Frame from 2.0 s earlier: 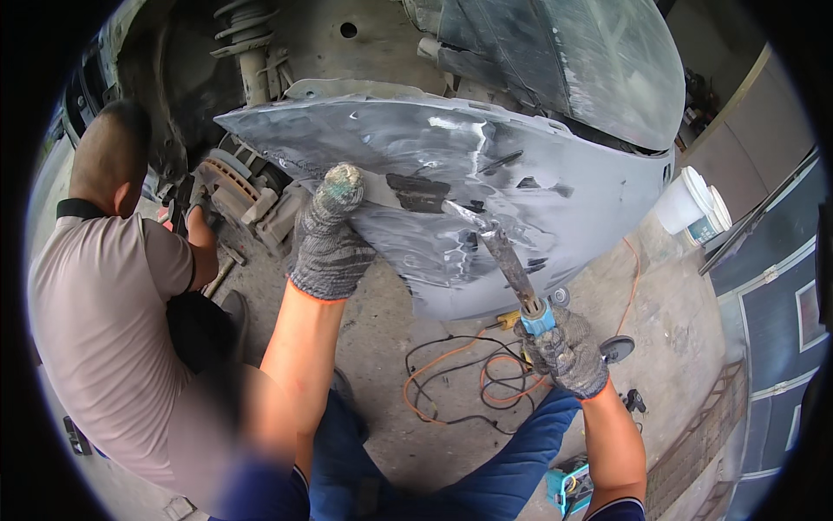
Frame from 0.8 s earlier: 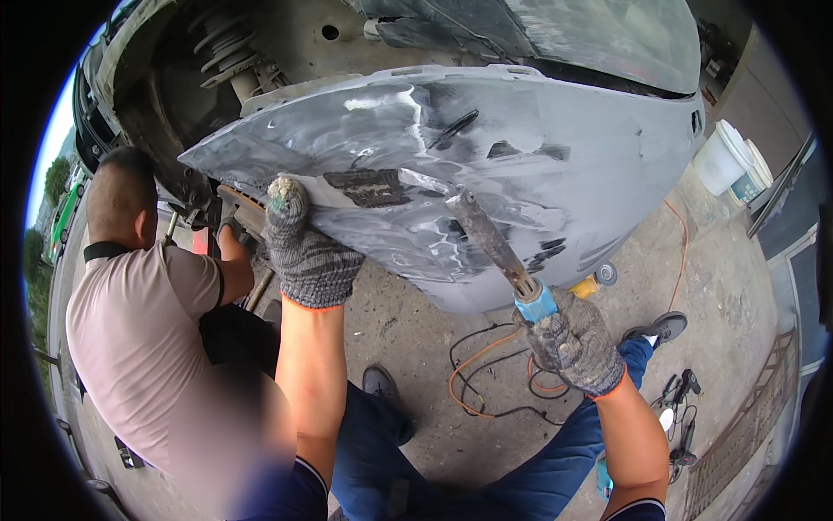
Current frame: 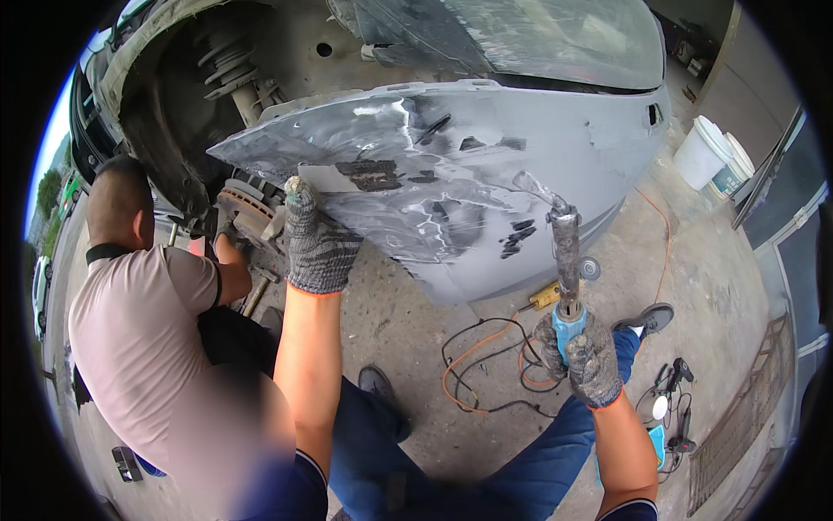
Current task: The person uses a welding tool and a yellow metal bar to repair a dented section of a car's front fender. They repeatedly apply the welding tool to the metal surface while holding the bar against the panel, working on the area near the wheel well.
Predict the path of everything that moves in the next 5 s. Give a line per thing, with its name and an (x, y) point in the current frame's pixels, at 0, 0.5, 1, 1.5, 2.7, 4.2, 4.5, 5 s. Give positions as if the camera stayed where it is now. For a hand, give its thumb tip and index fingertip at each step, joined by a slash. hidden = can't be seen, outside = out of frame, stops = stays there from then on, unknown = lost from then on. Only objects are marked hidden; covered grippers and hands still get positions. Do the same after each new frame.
blue-handled plastic welding iron: (568, 276) (625, 332) (604, 325) (609, 325) (567, 327) (584, 330) (593, 328) (642, 404)
yellow and black screwdriver: hidden hidden (619, 460) (619, 460) (619, 460) (620, 453) (629, 454) (684, 441)
left hand: (285, 187)/(318, 158) (534, 404)/(524, 366) (577, 391)/(563, 379) (578, 389)/(565, 380) (553, 392)/(535, 380) (561, 399)/(543, 387) (566, 398)/(549, 386) (602, 453)/(598, 436)
right hand: (569, 336)/(544, 323) (593, 373)/(597, 351) (659, 422)/(658, 416) (607, 441)/(604, 442) (661, 463)/(663, 459) (596, 461)/(595, 458) (606, 464)/(606, 462) (666, 445)/(665, 425)

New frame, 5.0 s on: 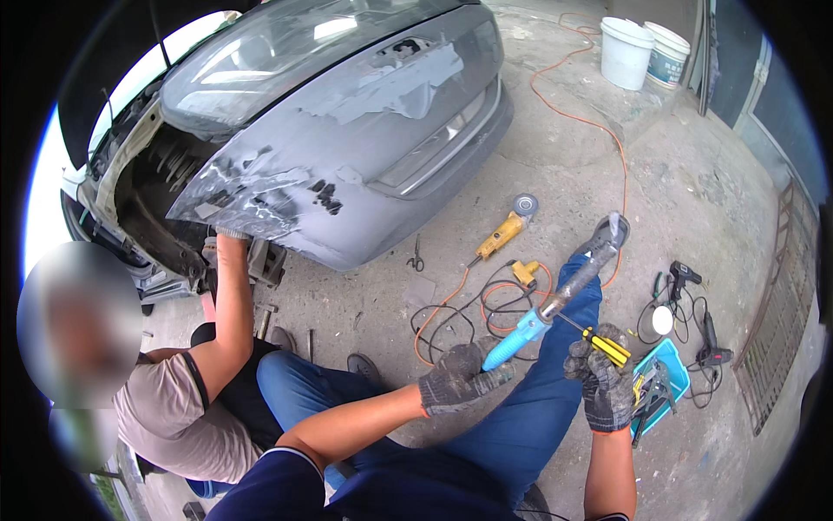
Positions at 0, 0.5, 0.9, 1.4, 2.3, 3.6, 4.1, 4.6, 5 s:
blue-handled plastic welding iron: (548, 311) (518, 304) (472, 303) (555, 269) (372, 234) (338, 222) (330, 209) (327, 200) (329, 197)
yellow and black screwdriver: (599, 341) (471, 360) (405, 374) (350, 302) (200, 274) (206, 262) stops
left hand: (507, 374)/(505, 357) (456, 387)/(462, 343) (431, 363)/(448, 332) (384, 317)/(398, 294) (208, 264)/(205, 255) (212, 247)/(209, 240) stops
right hand: (600, 354)/(601, 331) (490, 355)/(511, 323) (457, 384)/(462, 341) (533, 335)/(535, 295) (368, 276)/(385, 279) (354, 253)/(368, 254) (349, 238)/(359, 227) (349, 228)/(355, 210) (352, 226)/(358, 207)

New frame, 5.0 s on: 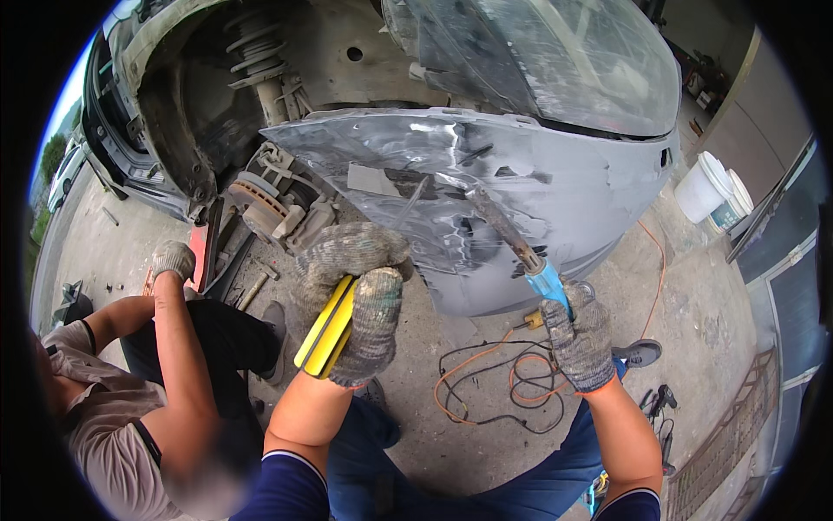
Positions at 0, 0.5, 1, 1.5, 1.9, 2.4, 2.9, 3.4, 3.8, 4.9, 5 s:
blue-handled plastic welding iron: (521, 247) (519, 248) (521, 249) (526, 246) (525, 247) (522, 243) (521, 243) (517, 245) (521, 247) (540, 271) (571, 276)
yellow and black screwdriver: (346, 289) (345, 288) (344, 287) (335, 289) (326, 290) (330, 286) (332, 286) (335, 286) (338, 288) (325, 295) (375, 274)
left hand: (396, 283)/(368, 243) (396, 280)/(370, 242) (393, 278)/(370, 244) (381, 285)/(357, 251) (373, 288)/(343, 248) (375, 281)/(347, 245) (378, 284)/(349, 245) (382, 283)/(351, 251) (386, 285)/(357, 251) (374, 263)/(365, 242) (405, 254)/(401, 241)
right hand: (545, 306)/(555, 284) (545, 305)/(554, 281) (546, 305)/(554, 281) (551, 296)/(559, 271) (551, 297)/(559, 275) (546, 292)/(556, 273) (542, 292)/(552, 270) (535, 296)/(546, 273) (538, 296)/(548, 274) (556, 317)/(556, 306) (570, 322)/(568, 319)

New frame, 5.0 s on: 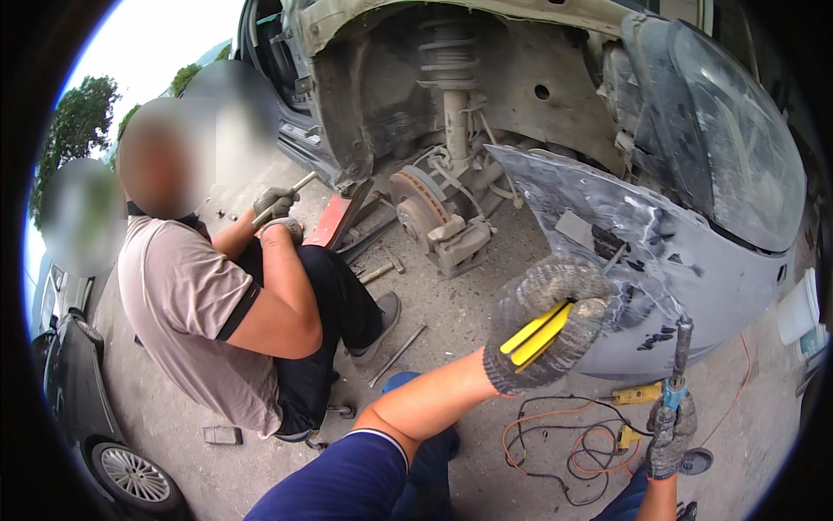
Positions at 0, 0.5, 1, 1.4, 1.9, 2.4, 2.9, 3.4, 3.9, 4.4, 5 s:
blue-handled plastic welding iron: (679, 361) (677, 371) (676, 377) (681, 377) (682, 376) (679, 377) (666, 374) (662, 385) (654, 380) (637, 364) (636, 345)
yellow and black screwdriver: (561, 313) (567, 310) (565, 314) (566, 313) (566, 313) (566, 312) (537, 313) (544, 325) (536, 343) (528, 360) (528, 339)
left hand: (590, 304)/(592, 293) (595, 300)/(600, 286) (594, 305)/(600, 288) (595, 304)/(599, 290) (597, 305)/(603, 289) (596, 306)/(601, 290) (575, 303)/(579, 289) (587, 327)/(568, 291) (575, 354)/(557, 315) (570, 361)/(550, 330) (563, 338)/(549, 301)
right hand: (665, 402)/(662, 400) (667, 411)/(667, 395) (664, 412)/(664, 396) (666, 413)/(665, 398) (669, 415)/(666, 403) (668, 414)/(663, 410) (654, 414)/(655, 401) (656, 421)/(660, 408) (646, 424)/(652, 403) (632, 413)/(643, 392) (634, 394)/(647, 375)

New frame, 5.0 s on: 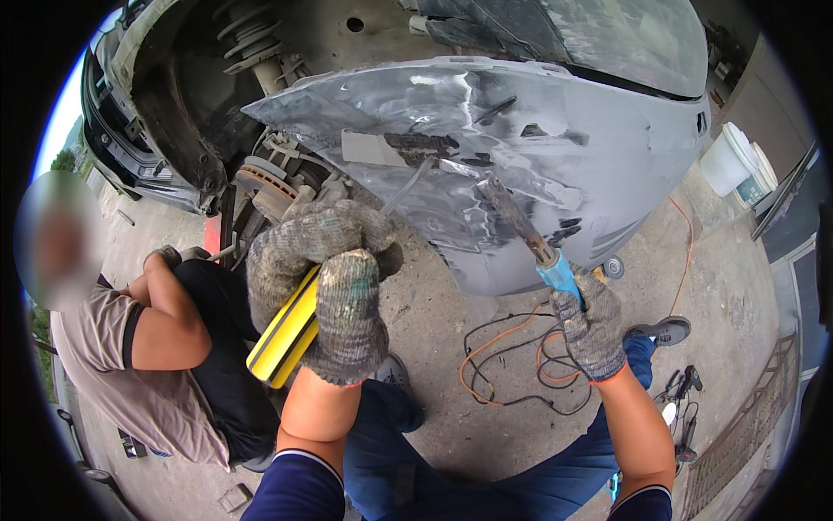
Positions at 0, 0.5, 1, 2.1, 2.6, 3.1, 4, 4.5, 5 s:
blue-handled plastic welding iron: (535, 241) (531, 234) (534, 228) (542, 223) (536, 220) (541, 223) (543, 224) (560, 218) (568, 211)
yellow and black screwdriver: (316, 281) (309, 262) (313, 252) (324, 248) (318, 244) (319, 252) (334, 254) (395, 266) (416, 244)
left hand: (357, 265)/(337, 226) (351, 242)/(322, 209) (359, 235)/(330, 201) (376, 229)/(343, 205) (372, 228)/(337, 205) (378, 241)/(339, 208) (390, 232)/(363, 212) (427, 237)/(419, 210) (436, 220)/(431, 198)
right hand: (555, 296)/(563, 270) (552, 287)/(564, 260) (557, 283)/(566, 256) (561, 283)/(572, 254) (557, 274)/(568, 248) (560, 272)/(574, 246) (563, 281)/(574, 253) (579, 273)/(584, 256) (580, 263)/(587, 266)

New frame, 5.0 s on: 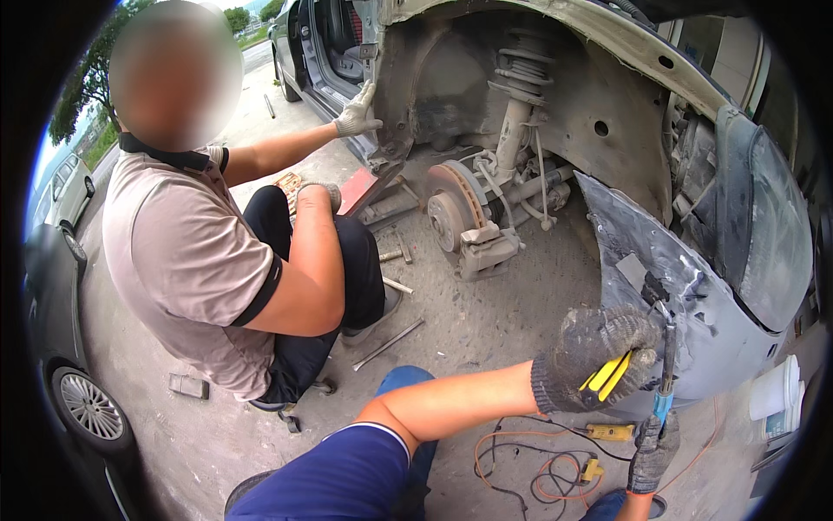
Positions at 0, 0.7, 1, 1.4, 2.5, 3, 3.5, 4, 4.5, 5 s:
blue-handled plastic welding iron: (666, 376) (665, 443) (666, 453) (665, 471) (687, 485) (672, 450) (661, 429) (637, 396) (632, 379) (638, 373)
yellow and black screwdriver: (621, 361) (630, 359) (626, 359) (623, 361) (614, 365) (598, 352) (604, 350) (593, 353) (583, 343) (588, 342)
left hand: (640, 354)/(650, 343) (648, 360)/(653, 346) (646, 353)/(653, 341) (646, 352)/(653, 339) (638, 355)/(646, 347) (628, 352)/(623, 326) (630, 358)/(628, 326) (620, 361)/(614, 326) (612, 345)/(609, 311) (618, 345)/(612, 313)
right hand: (653, 416)/(653, 420) (644, 475)/(646, 462) (637, 486)/(643, 471) (626, 497)/(638, 487) (647, 499)/(649, 490) (637, 481)/(637, 468) (632, 469)/(631, 460) (620, 443)/(625, 437) (621, 427)/(628, 418) (626, 421)/(636, 409)

